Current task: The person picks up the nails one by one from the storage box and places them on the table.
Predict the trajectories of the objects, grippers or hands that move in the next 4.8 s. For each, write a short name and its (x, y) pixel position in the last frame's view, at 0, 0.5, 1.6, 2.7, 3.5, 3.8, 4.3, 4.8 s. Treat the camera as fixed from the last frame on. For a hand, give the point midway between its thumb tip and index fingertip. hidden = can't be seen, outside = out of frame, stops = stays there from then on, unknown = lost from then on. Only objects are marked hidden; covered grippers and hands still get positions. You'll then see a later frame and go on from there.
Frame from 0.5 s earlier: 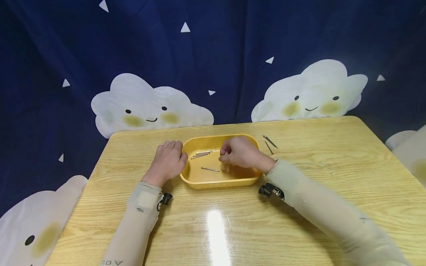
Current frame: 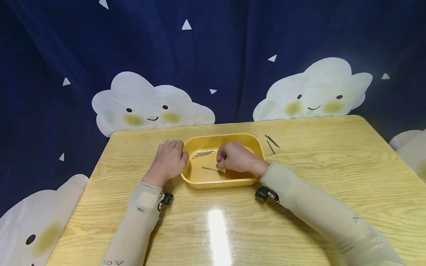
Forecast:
silver metal nail: (211, 169) (211, 169) (211, 169) (213, 169) (213, 170) (211, 167) (211, 164) (214, 160)
right hand: (221, 165) (219, 168) (217, 169) (221, 173) (222, 175) (220, 172) (220, 169) (221, 166)

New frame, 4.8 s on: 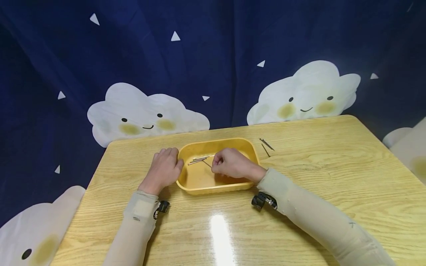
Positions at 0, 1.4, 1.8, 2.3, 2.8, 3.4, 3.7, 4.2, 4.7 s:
silver metal nail: (208, 165) (220, 151) (227, 148) (234, 142) (246, 138) (254, 134) (258, 132) (262, 131) (266, 131)
right hand: (216, 170) (229, 159) (234, 155) (241, 149) (252, 144) (259, 141) (262, 139) (266, 138) (269, 138)

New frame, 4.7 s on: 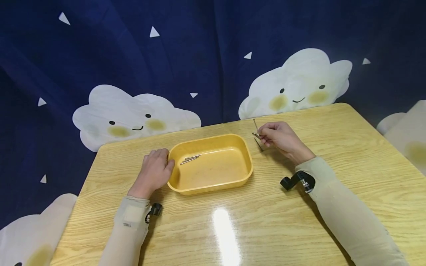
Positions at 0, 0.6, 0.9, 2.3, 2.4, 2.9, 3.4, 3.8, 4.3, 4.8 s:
silver metal nail: (256, 126) (261, 127) (264, 129) (267, 137) (266, 137) (265, 138) (268, 147) (269, 147) (267, 147) hidden
right hand: (260, 133) (265, 133) (266, 134) (271, 141) (271, 140) (270, 140) (270, 139) (270, 139) (268, 137) (258, 135)

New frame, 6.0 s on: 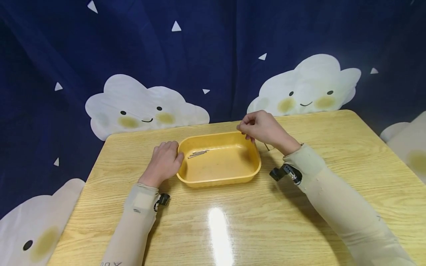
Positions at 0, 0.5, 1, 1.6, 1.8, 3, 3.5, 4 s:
right hand: (242, 130) (236, 127) (228, 126) (213, 131) (210, 134) (202, 153) stops

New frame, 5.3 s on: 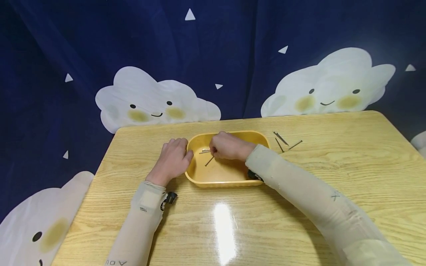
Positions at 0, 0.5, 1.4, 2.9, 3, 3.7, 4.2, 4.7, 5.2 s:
silver metal nail: (210, 160) (209, 159) (208, 158) (213, 157) (213, 157) (214, 154) (214, 153) stops
right hand: (217, 155) (219, 154) (220, 155) (223, 158) (223, 158) (226, 156) (229, 155) stops

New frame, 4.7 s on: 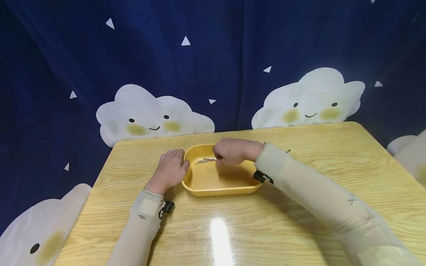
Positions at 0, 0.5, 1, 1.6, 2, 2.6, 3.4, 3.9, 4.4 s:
silver metal nail: (210, 159) (212, 159) (215, 158) (218, 159) (219, 157) (224, 147) (233, 138) (245, 135) (259, 129)
right hand: (223, 162) (224, 162) (228, 161) (230, 162) (232, 162) (234, 154) (239, 148) (250, 144) (261, 139)

